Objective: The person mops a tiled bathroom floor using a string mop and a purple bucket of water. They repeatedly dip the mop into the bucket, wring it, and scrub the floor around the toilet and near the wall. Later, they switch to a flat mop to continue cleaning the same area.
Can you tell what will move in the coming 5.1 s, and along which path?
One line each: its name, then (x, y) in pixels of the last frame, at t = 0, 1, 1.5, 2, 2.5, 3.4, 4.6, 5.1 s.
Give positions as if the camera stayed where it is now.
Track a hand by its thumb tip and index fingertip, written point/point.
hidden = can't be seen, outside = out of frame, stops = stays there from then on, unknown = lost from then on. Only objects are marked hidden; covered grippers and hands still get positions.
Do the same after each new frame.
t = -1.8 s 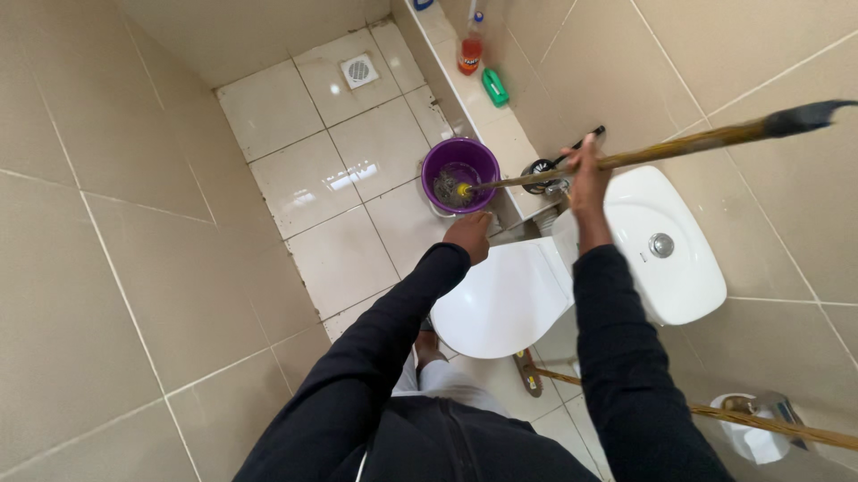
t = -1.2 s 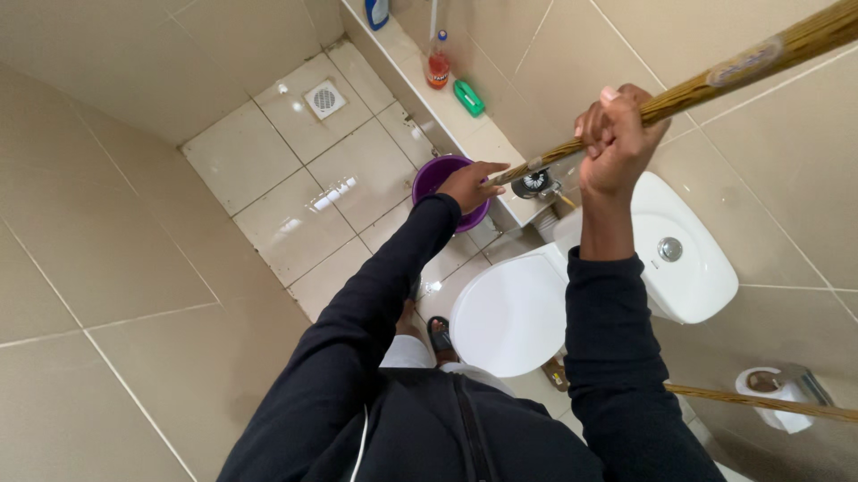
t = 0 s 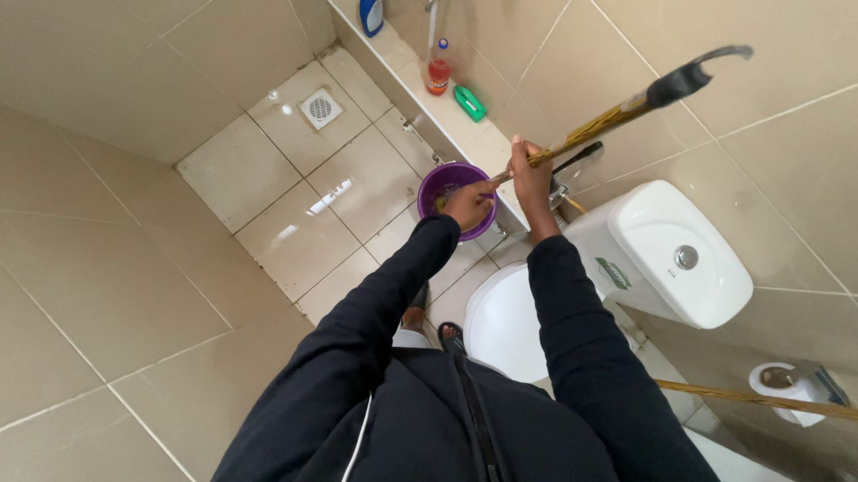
string mop with wooden handle: (536, 159) (555, 165) (573, 150) (548, 143) (554, 137) (542, 179) (568, 217) (361, 169)
left hand: (489, 202)/(496, 187) (426, 203)/(430, 199) (409, 223)/(414, 220) (392, 218)/(397, 220) (382, 227)/(387, 229) (376, 251)/(381, 252) (396, 281)/(400, 280) (363, 232)/(341, 206)
right hand: (517, 140)/(517, 168) (555, 141)/(561, 155) (822, 90)/(781, 152) (528, 123)/(528, 145) (520, 139)/(537, 155) (513, 161)/(505, 175) (784, 167)/(722, 207) (500, 121)/(484, 160)

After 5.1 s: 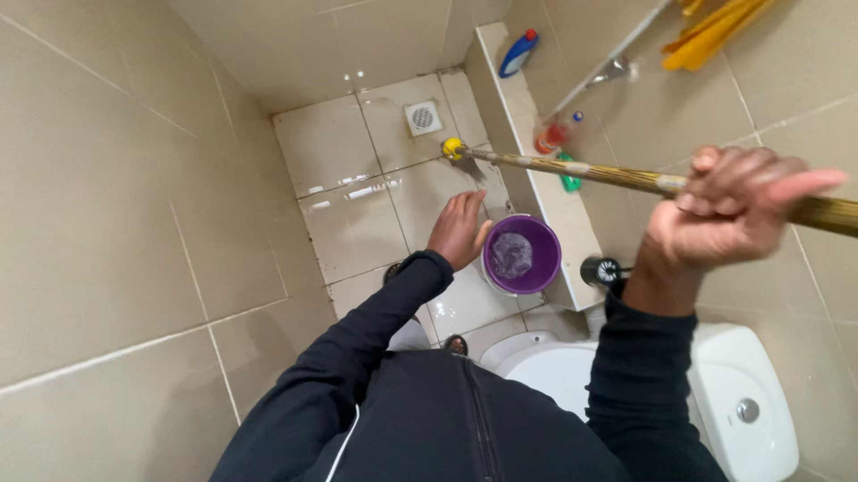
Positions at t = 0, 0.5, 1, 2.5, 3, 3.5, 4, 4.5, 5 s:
string mop with wooden handle: (597, 173) (387, 95) (370, 78) (411, 37) (382, 65) (484, 41) (507, 109) (406, 121) (417, 86)
left hand: (489, 225)/(480, 194) (404, 113)/(383, 98) (388, 82)/(385, 101) (438, 56)/(427, 72) (420, 71)/(418, 92) (517, 62)/(501, 80) (532, 134)/(522, 139) (437, 124)/(429, 141) (433, 95)/(437, 111)
right hand: (799, 184)/(730, 210) (438, 66)/(440, 93) (399, 57)/(421, 77) (440, 21)/(433, 40) (442, 30)/(449, 58) (508, 32)/(516, 53) (554, 83)/(544, 97) (450, 130)/(449, 129) (458, 98)/(466, 108)

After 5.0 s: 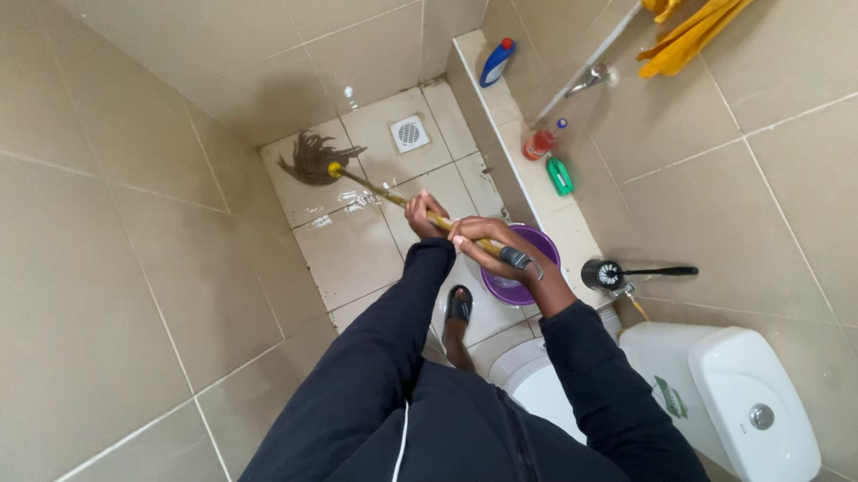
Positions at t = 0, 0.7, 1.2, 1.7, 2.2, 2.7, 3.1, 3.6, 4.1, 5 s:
string mop with wooden handle: (409, 205) (478, 188) (437, 180) (425, 231) (524, 278) (588, 327) (485, 329) (493, 381) (632, 465) outside
left hand: (426, 193)/(431, 208) (500, 206)/(486, 213) (461, 193)/(446, 201) (459, 227)/(455, 238) (544, 264)/(539, 280) (604, 327)/(587, 333) (518, 341)/(511, 346) (463, 330)/(447, 332) (601, 410)/(585, 410) outside
right hand: (453, 245)/(462, 250) (465, 220)/(472, 229) (451, 225)/(455, 230) (518, 242)/(509, 257) (596, 335)/(592, 339) (672, 389)/(647, 398) (588, 386)/(559, 397) (629, 481)/outside outside outside

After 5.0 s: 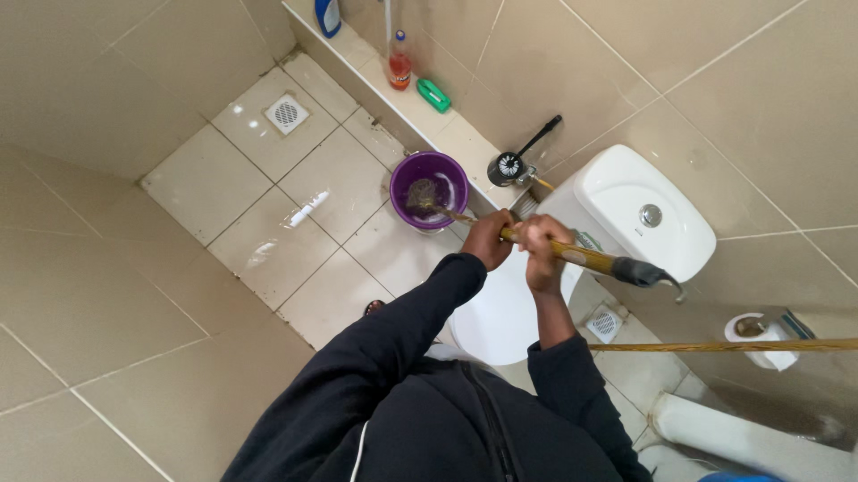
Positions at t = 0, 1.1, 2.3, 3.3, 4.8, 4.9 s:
string mop with wooden handle: (509, 234) (425, 136) (357, 20) (98, 62) outside outside
left hand: (521, 230)/(510, 229) (427, 154)/(429, 148) (287, 190)/(295, 189) (162, 78)/(135, 68) (218, 7)/(207, 18) (216, 21)/(206, 25)
right hand: (535, 229)/(537, 249) (397, 116)/(409, 138) outside outside/(125, 22) outside outside

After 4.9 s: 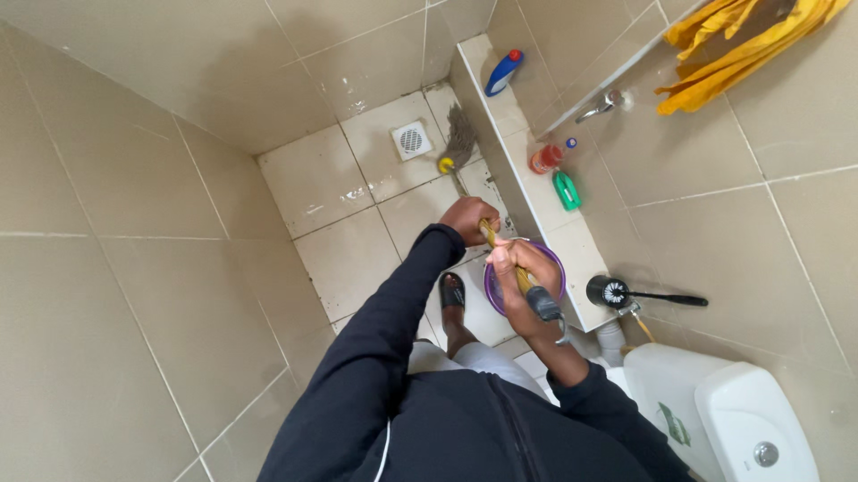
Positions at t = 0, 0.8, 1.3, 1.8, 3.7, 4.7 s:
string mop with wooden handle: (483, 225) (392, 233) (446, 213) (445, 275) (444, 309) (589, 305)
left hand: (495, 227)/(483, 226) (418, 213)/(413, 229) (468, 207)/(455, 218) (462, 268)/(449, 271) (453, 297)/(458, 297) outside
right hand: (493, 248)/(493, 268) (460, 242)/(467, 260) (463, 283)/(482, 291) (424, 332)/(443, 347) outside (649, 294)/(629, 293)

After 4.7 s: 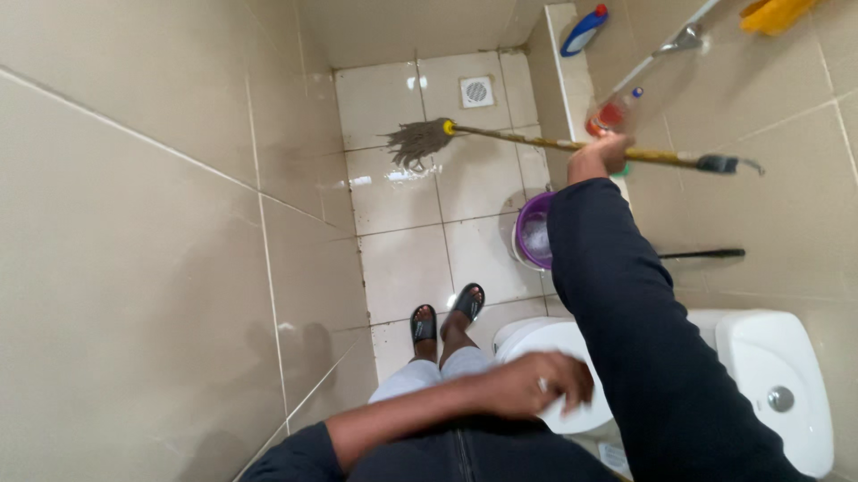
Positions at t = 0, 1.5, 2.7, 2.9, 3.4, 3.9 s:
string mop with wooden handle: (563, 145) (446, 167) (414, 228) (408, 235) (446, 225) (470, 245)
left hand: (562, 374)/(570, 367) (462, 168)/(461, 171) (448, 244)/(437, 248) (450, 250)/(438, 256) (483, 243)/(462, 250) (487, 266)/(473, 266)
right hand: (621, 133)/(602, 130) (445, 214)/(465, 230) (498, 271)/(482, 294) (492, 266)/(489, 298) (442, 300)/(462, 317) (463, 276)/(468, 302)

